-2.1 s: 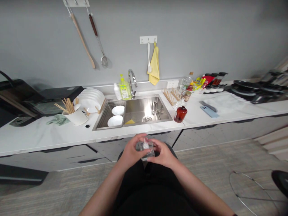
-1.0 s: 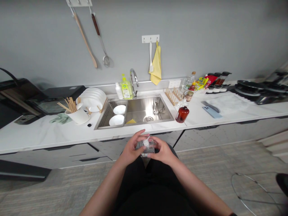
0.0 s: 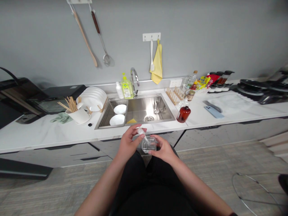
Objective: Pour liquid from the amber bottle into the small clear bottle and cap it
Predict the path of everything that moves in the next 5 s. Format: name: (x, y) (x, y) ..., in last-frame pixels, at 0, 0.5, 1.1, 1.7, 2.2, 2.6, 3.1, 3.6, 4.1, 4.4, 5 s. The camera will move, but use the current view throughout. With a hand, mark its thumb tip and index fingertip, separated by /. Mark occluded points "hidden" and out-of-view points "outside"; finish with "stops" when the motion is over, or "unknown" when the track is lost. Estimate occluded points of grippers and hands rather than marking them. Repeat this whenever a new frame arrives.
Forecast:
small clear square bottle: (149, 145) (150, 144) (149, 143) (149, 142) (149, 142) (148, 139) (150, 137) (152, 137) (150, 137) (149, 136) (146, 135)
white pump cap with tube: (141, 132) (141, 132) (141, 132) (141, 133) (138, 133) (124, 132) (88, 138) (88, 130) stops
left hand: (144, 135)/(141, 126) (144, 135)/(141, 125) (143, 135)/(141, 126) (144, 135)/(140, 125) (142, 133)/(138, 127) (126, 132)/(122, 129) (92, 135)/(87, 135) (92, 127)/(90, 128) (92, 126)/(87, 125) (132, 136)/(129, 126) (146, 142)/(143, 130)
right hand: (148, 152)/(149, 137) (148, 152)/(150, 136) (147, 150)/(148, 135) (147, 150)/(149, 135) (147, 149)/(149, 135) (147, 146)/(149, 133) (149, 143)/(151, 131) (150, 142)/(153, 131) (148, 143)/(151, 131) (147, 142)/(149, 130) (145, 142)/(146, 128)

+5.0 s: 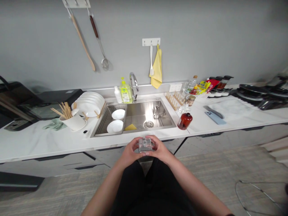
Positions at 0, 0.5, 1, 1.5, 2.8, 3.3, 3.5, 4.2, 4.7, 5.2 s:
small clear square bottle: (145, 145) (131, 142) (126, 142) (131, 120) (136, 108) stops
amber bottle: (184, 121) (184, 121) (181, 123) (151, 116) (145, 110) stops
left hand: (146, 154)/(143, 139) (133, 148)/(128, 136) (129, 148)/(123, 136) (132, 126)/(129, 117) (137, 111)/(135, 106) stops
right hand: (145, 155)/(145, 137) (181, 124)/(196, 118) (175, 127)/(182, 119) (150, 122)/(150, 111) (145, 115)/(143, 107) stops

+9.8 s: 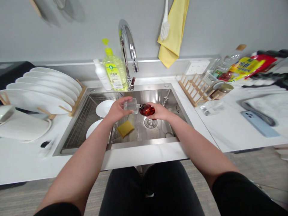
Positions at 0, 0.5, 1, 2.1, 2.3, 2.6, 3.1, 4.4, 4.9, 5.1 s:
left hand: (135, 112)/(132, 98) (135, 113)/(133, 99) (135, 113)/(133, 99) (135, 113)/(134, 99) (135, 113)/(134, 99) (135, 113)/(134, 99) (135, 113)/(134, 98) (136, 110)/(135, 95) stops

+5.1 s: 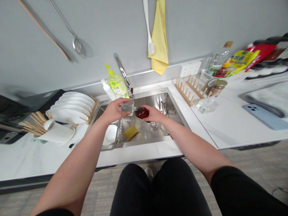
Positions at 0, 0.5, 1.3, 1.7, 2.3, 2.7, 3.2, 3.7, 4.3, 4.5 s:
small clear square bottle: (128, 107) (128, 107) (128, 104) (130, 102) (133, 99) (135, 97) (136, 96) stops
left hand: (132, 113)/(131, 101) (131, 113)/(132, 101) (132, 111)/(133, 98) (133, 110)/(135, 97) (133, 107)/(137, 93) (134, 106)/(139, 93) (135, 105)/(141, 92) stops

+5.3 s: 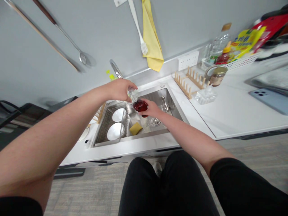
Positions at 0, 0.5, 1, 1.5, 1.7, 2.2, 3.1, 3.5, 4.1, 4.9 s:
small clear square bottle: (132, 94) (130, 95) (124, 112) (121, 130) (122, 133) (123, 133) (128, 143) (137, 154) (144, 136) (144, 140)
white pump cap with tube: (86, 146) (86, 146) (86, 146) (86, 146) (86, 146) (86, 146) (86, 146) (86, 146) (86, 146) (78, 151)
amber bottle: (141, 107) (141, 107) (141, 110) (149, 115) (166, 118) (210, 114) (199, 118) stops
left hand: (131, 101)/(137, 90) (131, 102)/(134, 89) (124, 116)/(120, 106) (123, 134)/(118, 126) (125, 138)/(119, 130) (125, 139)/(119, 131) (130, 150)/(125, 136) (139, 167)/(136, 145) (96, 144)/(97, 145) (82, 149)/(81, 147)
right hand: (139, 114)/(138, 101) (139, 114)/(138, 100) (139, 118)/(137, 104) (143, 124)/(147, 108) (159, 129)/(164, 111) (201, 121)/(211, 106) (150, 154)/(151, 143) (135, 168)/(139, 143) (143, 148)/(147, 132) (141, 150)/(145, 134)

